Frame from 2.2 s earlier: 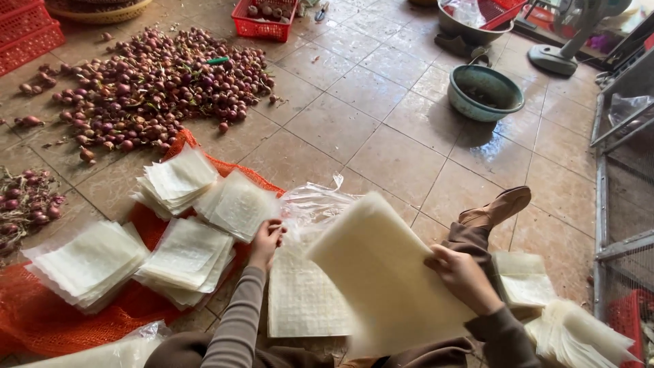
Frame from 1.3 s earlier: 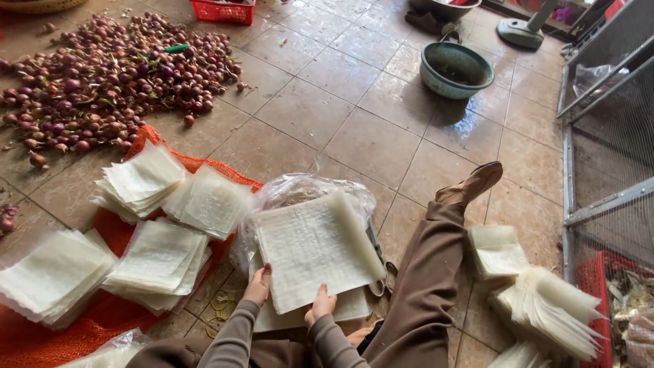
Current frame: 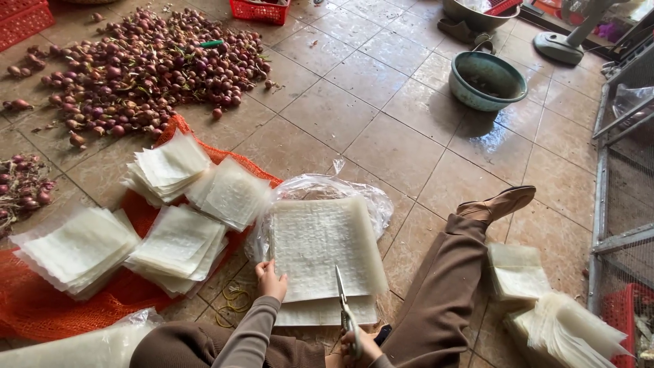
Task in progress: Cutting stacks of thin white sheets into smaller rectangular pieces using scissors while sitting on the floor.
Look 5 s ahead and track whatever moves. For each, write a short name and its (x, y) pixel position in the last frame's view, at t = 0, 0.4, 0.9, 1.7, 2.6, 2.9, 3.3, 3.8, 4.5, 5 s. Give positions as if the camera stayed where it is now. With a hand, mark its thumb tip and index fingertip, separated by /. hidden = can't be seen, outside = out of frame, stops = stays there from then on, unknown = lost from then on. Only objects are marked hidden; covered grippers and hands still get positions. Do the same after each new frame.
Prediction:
metal scissors: (346, 315) (345, 317) (345, 321) (349, 310) (341, 246) (341, 240) (369, 237) (360, 313) (343, 295) (329, 280)
stack of large white sheets: (324, 248) (333, 251) (338, 243) (337, 252) (308, 265) stops
white sheet cut into squares: hidden hidden hidden (318, 254) (308, 243) (302, 248) (321, 240) (312, 228) (332, 248) (315, 266)
left hand: (284, 275)/(274, 260) (291, 269)/(283, 265) (287, 266)/(280, 253) (296, 282)/(296, 266) (284, 277)/(288, 264) (276, 276)/(278, 262) (257, 263)/(274, 253) (272, 261)/(274, 249) (287, 271)/(292, 262) (281, 277)/(285, 271)
right hand: (347, 340)/(345, 328) (344, 327)/(338, 336) (370, 316)/(336, 348) (365, 307)/(335, 321) (352, 239)/(333, 264) (349, 221)/(325, 237) (347, 248)/(366, 232) (365, 327)/(350, 330) (348, 309)/(338, 317) (342, 276)/(322, 298)

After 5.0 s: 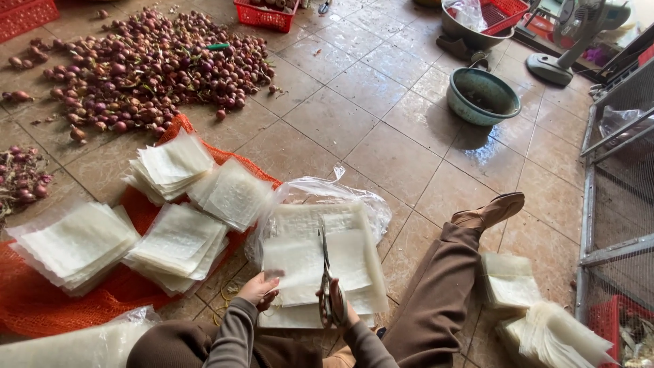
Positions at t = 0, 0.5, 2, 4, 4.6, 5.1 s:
metal scissors: (327, 279) (363, 307) hidden hidden (362, 320) hidden
white sheet cut into squares: (312, 266) (324, 258) (302, 265) (117, 340) (124, 319) (124, 319)
narrow white sheet cut into pieces: (345, 256) (345, 256) (345, 256) (345, 256) (365, 257) (368, 248)
left hand: (278, 276)/(282, 271) (308, 264)/(300, 273) (281, 266)/(280, 252) (98, 361)/(88, 367) (340, 233)/(339, 217) (335, 225)/(334, 222)
right hand: (340, 275)/(319, 296) (379, 310)/(348, 321) unknown

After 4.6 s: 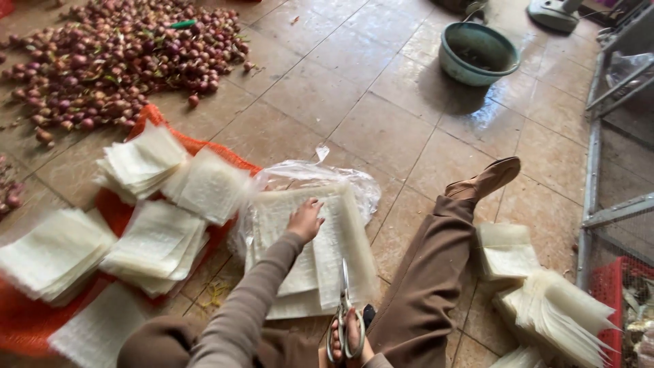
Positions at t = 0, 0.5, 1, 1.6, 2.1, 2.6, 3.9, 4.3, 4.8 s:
metal scissors: (345, 309) hidden hidden (318, 279) (311, 274) (344, 304) (338, 304) (333, 304) (331, 302)
narrow white sheet cut into pieces: (331, 251) (335, 244) (321, 241) (308, 260) (280, 257) (324, 257) (99, 323) stops
left hand: (319, 221)/(318, 205) (316, 213)/(315, 210) (268, 248)/(265, 238) (261, 265)/(261, 259) (254, 267)/(255, 260) (313, 265)/(296, 249) (138, 314)/(137, 302) (277, 258)/(262, 244) (275, 257)/(257, 243)

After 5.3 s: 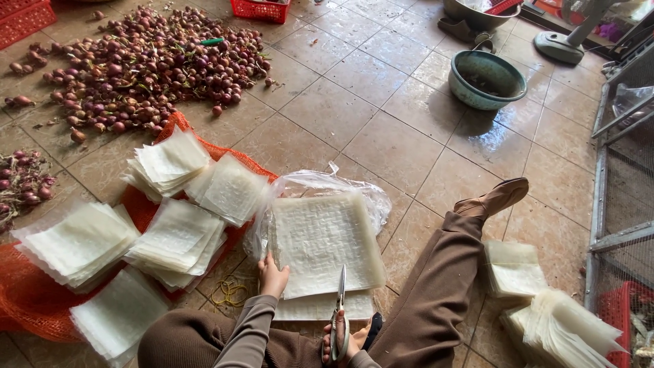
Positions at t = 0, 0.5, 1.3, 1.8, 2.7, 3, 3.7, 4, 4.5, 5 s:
metal scissors: (340, 312) (341, 311) (345, 330) (343, 309) (341, 291) (341, 294) (340, 262) (341, 251) (339, 239) (380, 247)
stack of large white sheets: (326, 245) (326, 245) (327, 239) (324, 241) (312, 243) (301, 246) (265, 256) stops
white sheet cut into squares: hidden hidden hidden hidden (309, 245) (306, 245) (307, 244) (306, 246) (305, 247) (335, 243)
left hand: (286, 268)/(268, 252) (285, 266)/(271, 253) (292, 266)/(278, 248) (291, 269)/(281, 251) (297, 272)/(289, 258) (292, 272)/(280, 255) (292, 274)/(288, 257) (291, 273)/(287, 256) (292, 272)/(287, 258) (266, 259)/(285, 258)
right hand: (350, 307)/(325, 330) (350, 307)/(325, 329) (368, 330)/(337, 353) (354, 307)/(338, 332) (347, 280)/(336, 310) (362, 283)/(328, 318) (353, 250)/(323, 275) (350, 243)/(326, 269) (339, 225)/(324, 240) (353, 250)/(380, 239)

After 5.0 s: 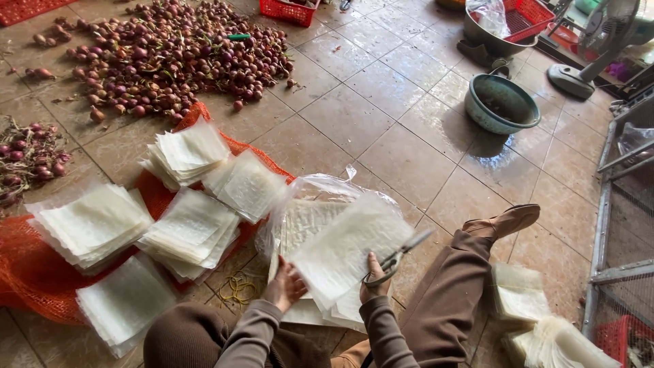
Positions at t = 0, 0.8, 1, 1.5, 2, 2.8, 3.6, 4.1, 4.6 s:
metal scissors: (395, 257) (355, 307) (357, 308) (360, 300) (356, 289) (379, 320) (384, 318) stops
white sheet cut into squares: (350, 248) (348, 240) (349, 240) (354, 251) (340, 261) (302, 264) (347, 259) (193, 239) (132, 294)
left hand: (283, 258)/(299, 258) (300, 263)/(304, 245) (304, 266)/(306, 245) (313, 276)/(316, 253) (308, 283)/(310, 261) (274, 268)/(272, 264) (342, 271)/(325, 259) (190, 271)/(176, 265) (129, 313)/(84, 321)
right hand: (369, 257)/(395, 249) (367, 325)/(346, 326) (360, 322)/(350, 330) (360, 314)/(353, 324) (358, 291)/(348, 311) (399, 317)/(366, 339) (399, 313)/(371, 334) (405, 313)/(375, 332) (404, 312)/(376, 330)

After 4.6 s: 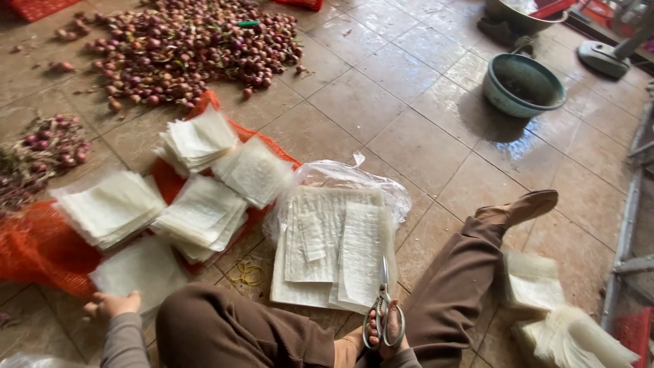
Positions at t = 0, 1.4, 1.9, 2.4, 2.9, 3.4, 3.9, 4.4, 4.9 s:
metal scissors: (383, 302) (396, 303) (403, 300) (399, 271) (407, 272) (435, 253) (482, 254) (457, 277) (348, 291)
long white sheet strips: (361, 254) (377, 250) (370, 236) (345, 244) (337, 208) (358, 227) (385, 205) (356, 234) (308, 185)
left hand: (134, 289)/(94, 295) (370, 222)/(364, 200) (323, 207)/(327, 205) (291, 233)/(290, 219) (294, 225)/(298, 221) (316, 254)/(317, 247) (307, 248)/(298, 234) (319, 247)/(330, 229) (279, 218)/(276, 199)
right hand: (401, 299)/(372, 315) (419, 305)/(389, 307) (417, 302)/(387, 306) (407, 279)/(382, 282) (409, 276)/(388, 277) (394, 238)/(402, 232) (434, 220)/(487, 235) (418, 255)/(422, 250) (358, 309)/(341, 301)

